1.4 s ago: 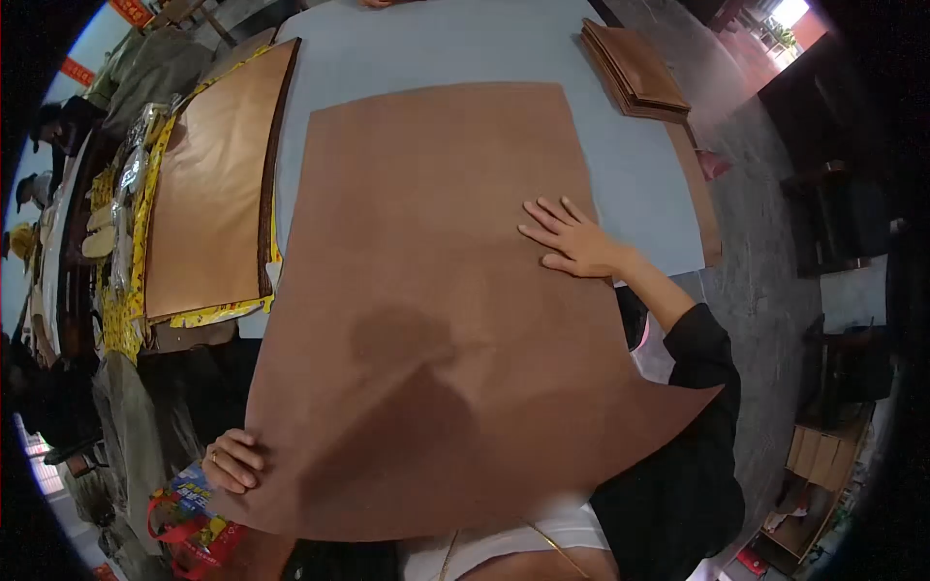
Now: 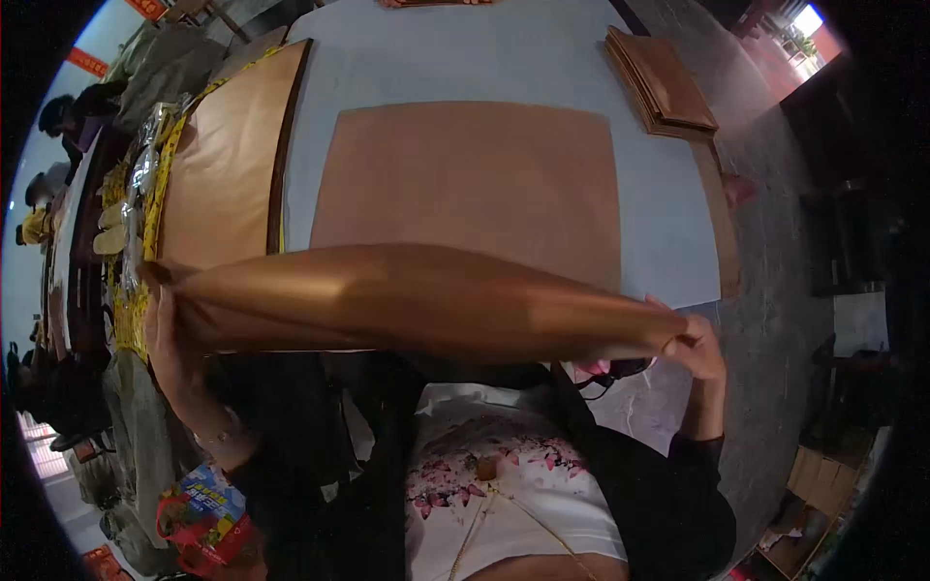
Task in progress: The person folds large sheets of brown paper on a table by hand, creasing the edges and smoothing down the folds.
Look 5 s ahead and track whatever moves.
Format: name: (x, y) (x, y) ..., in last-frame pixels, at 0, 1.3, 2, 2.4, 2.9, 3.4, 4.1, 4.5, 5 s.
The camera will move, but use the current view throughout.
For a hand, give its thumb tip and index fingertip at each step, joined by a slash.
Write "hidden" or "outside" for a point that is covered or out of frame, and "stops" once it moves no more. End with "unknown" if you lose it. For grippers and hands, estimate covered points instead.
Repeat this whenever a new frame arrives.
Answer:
large brown paper sheet with gold side: (458, 254) (476, 229) (487, 218) (488, 219) (485, 219) (483, 215) (461, 224) (441, 231) (441, 231)
left hand: (158, 295)/(170, 271) (332, 176)/(337, 183) (328, 177)/(335, 184) (328, 177)/(335, 182) (330, 176)/(335, 184) (329, 175)/(335, 184) (324, 189)/(325, 195) (328, 177)/(336, 183) (328, 179)/(335, 186)
right hand: (666, 350)/(650, 325) (626, 232)/(631, 245) (628, 207)/(625, 219) (620, 205)/(620, 223) (621, 203)/(619, 217) (613, 170)/(612, 180) (603, 168)/(600, 148) (604, 166)/(605, 157) (608, 172)/(608, 164)

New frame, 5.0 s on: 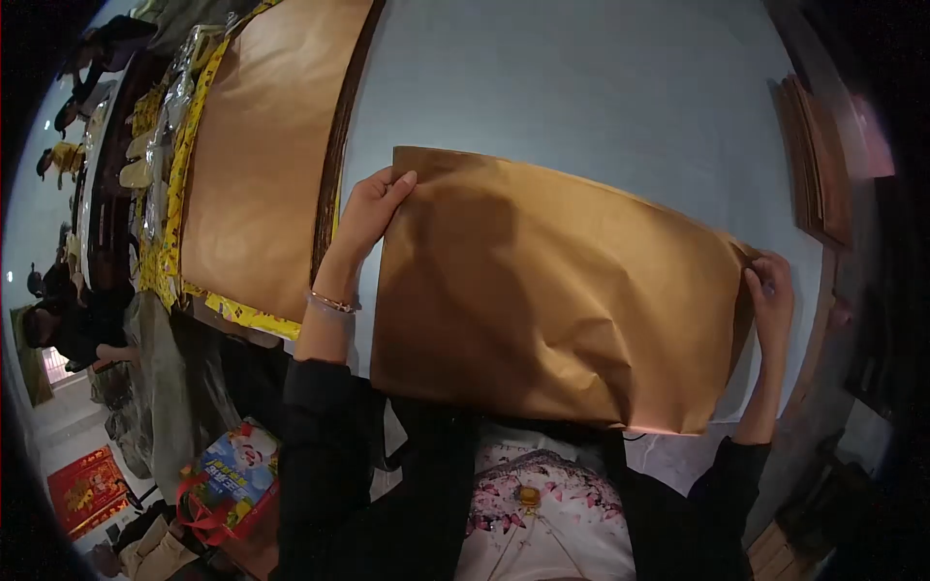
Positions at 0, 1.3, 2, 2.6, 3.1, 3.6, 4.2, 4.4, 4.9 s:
large brown paper sheet with gold side: (555, 293) (597, 309) (583, 315) (698, 57) hidden (586, 410) (604, 241) (611, 271) (624, 245)
right hand: (752, 273)/(756, 264) (752, 262)/(757, 258) (762, 252)/(768, 247) unknown

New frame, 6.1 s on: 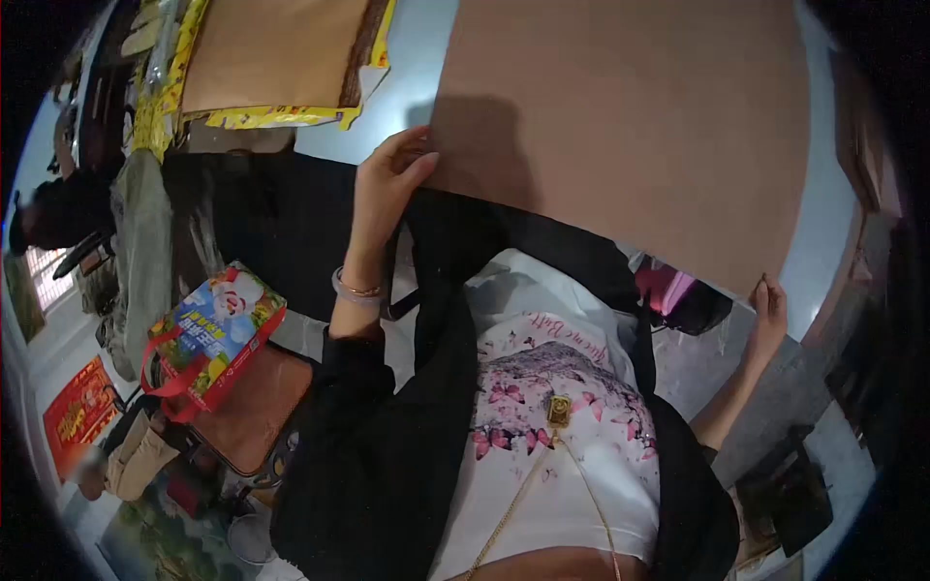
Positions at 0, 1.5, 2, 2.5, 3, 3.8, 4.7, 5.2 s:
large brown paper sheet with gold side: (625, 102) (672, 133) (666, 137) (665, 142) (676, 148) (669, 135) (671, 139) (684, 135)
left hand: (433, 157)/(427, 131) (435, 149)/(434, 132) (605, 236)/(627, 217) (610, 215)/(618, 210) (617, 203)/(619, 193) (617, 181)/(619, 170) (601, 234)/(624, 217) (593, 230)/(621, 216)
right hand: (766, 285)/(766, 275) (760, 283)/(762, 285) (761, 283)/(761, 286) (765, 285)/(765, 286) (710, 301)/(722, 287) (719, 263)/(722, 253) (746, 294)/(753, 283) (769, 300)/(772, 285)

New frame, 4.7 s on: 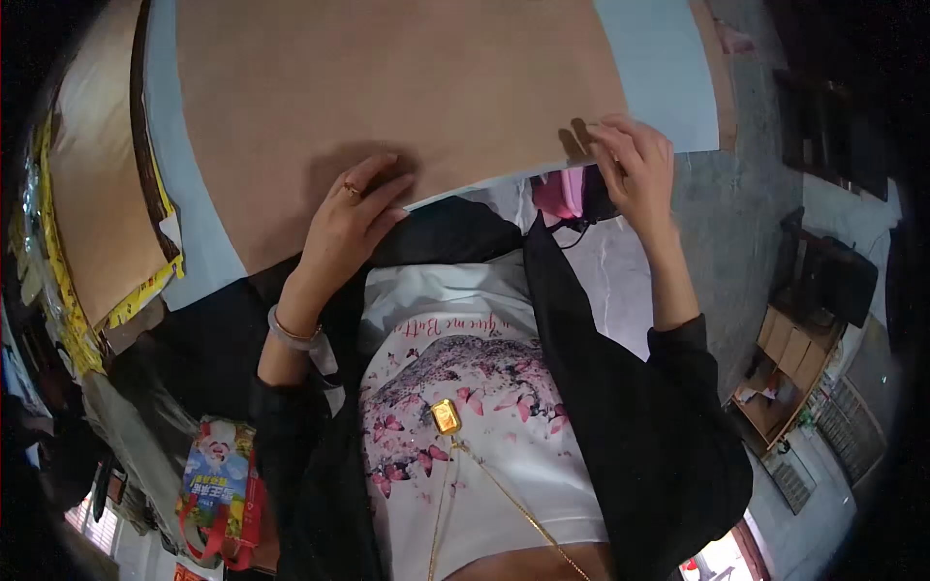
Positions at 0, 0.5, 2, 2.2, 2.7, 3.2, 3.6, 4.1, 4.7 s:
large brown paper sheet with gold side: (392, 80) (409, 63) (400, 22) (389, 19) (384, 4) (343, 5) (331, 10) outside outside
left hand: (398, 212)/(405, 181) (392, 212)/(405, 181) (396, 209)/(410, 183) (396, 209)/(409, 182) (391, 210)/(407, 183) (315, 145)/(288, 105) (243, 110)/(200, 105) (245, 114)/(204, 104) unknown
right hand: (600, 148)/(596, 131) (642, 133)/(633, 117) (635, 139)/(635, 129) (632, 123)/(634, 110) (409, 79)/(409, 35) (513, 49)/(527, 12) (515, 51)/(528, 14) (202, 100)/(194, 66) outside

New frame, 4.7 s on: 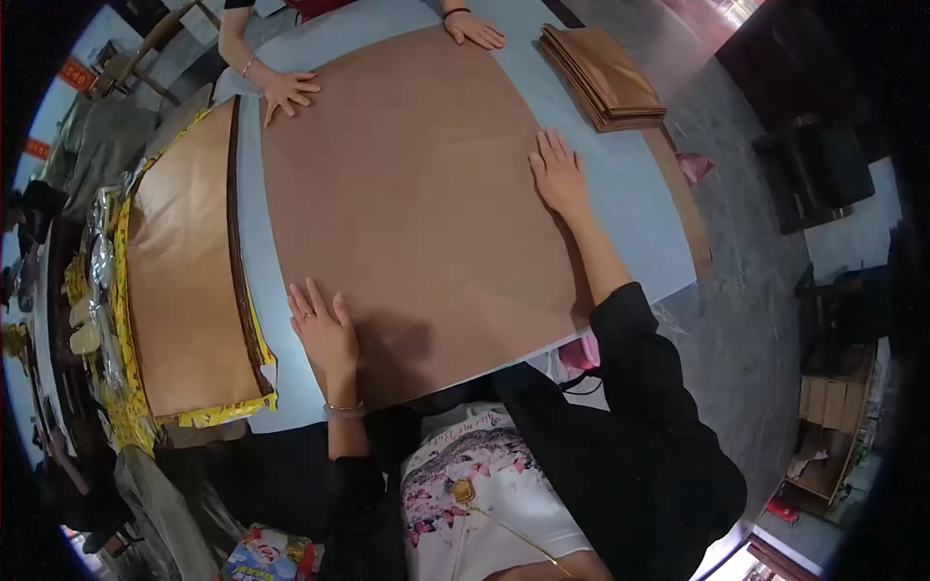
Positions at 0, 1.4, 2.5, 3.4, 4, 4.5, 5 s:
large brown paper sheet with gold side: (414, 200) (439, 228) (423, 227) (388, 184) (389, 199) (404, 229) (419, 281)
right hand: (533, 157)/(540, 133) (609, 277)/(620, 279) (614, 231)/(602, 234) (598, 222)/(589, 209) (594, 243)/(592, 244) (611, 302)/(610, 298) (624, 362)/(625, 360)

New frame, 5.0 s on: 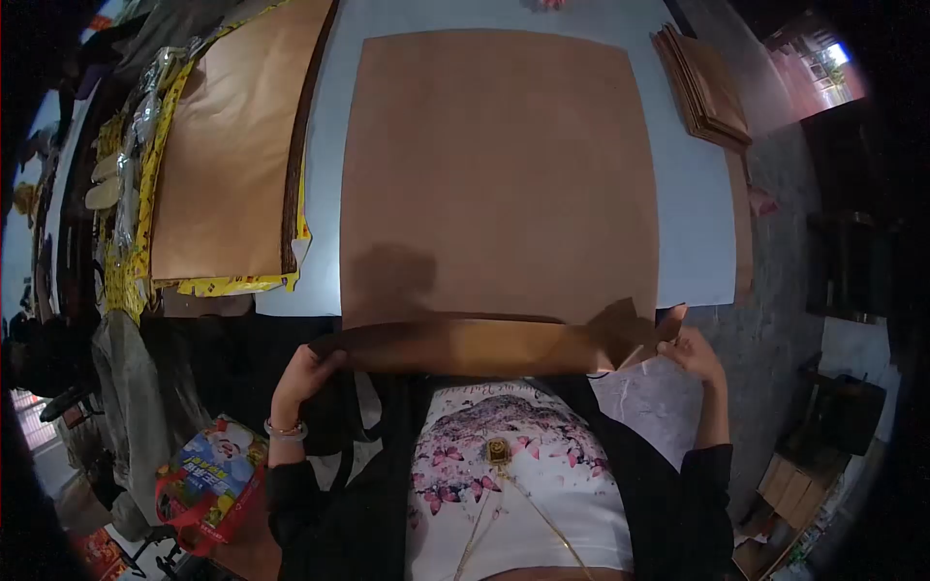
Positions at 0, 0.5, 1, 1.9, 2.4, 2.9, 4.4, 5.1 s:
large brown paper sheet with gold side: (497, 196) (499, 168) (493, 120) (489, 109) (492, 109) (490, 106) (508, 103) (479, 105)
left hand: (343, 356)/(348, 342) (321, 154)/(318, 169) (362, 66)/(366, 78) (371, 53)/(360, 66) (372, 58)/(355, 67) (371, 54)/(350, 58) (380, 50)/(365, 38) (378, 54)/(362, 43)
right hand: (661, 345)/(659, 346) (680, 163)/(670, 160) (632, 84)/(630, 88) (621, 73)/(633, 77) (617, 69)/(632, 60) (617, 69)/(615, 59) (623, 74)/(621, 66) (622, 73)/(620, 66)

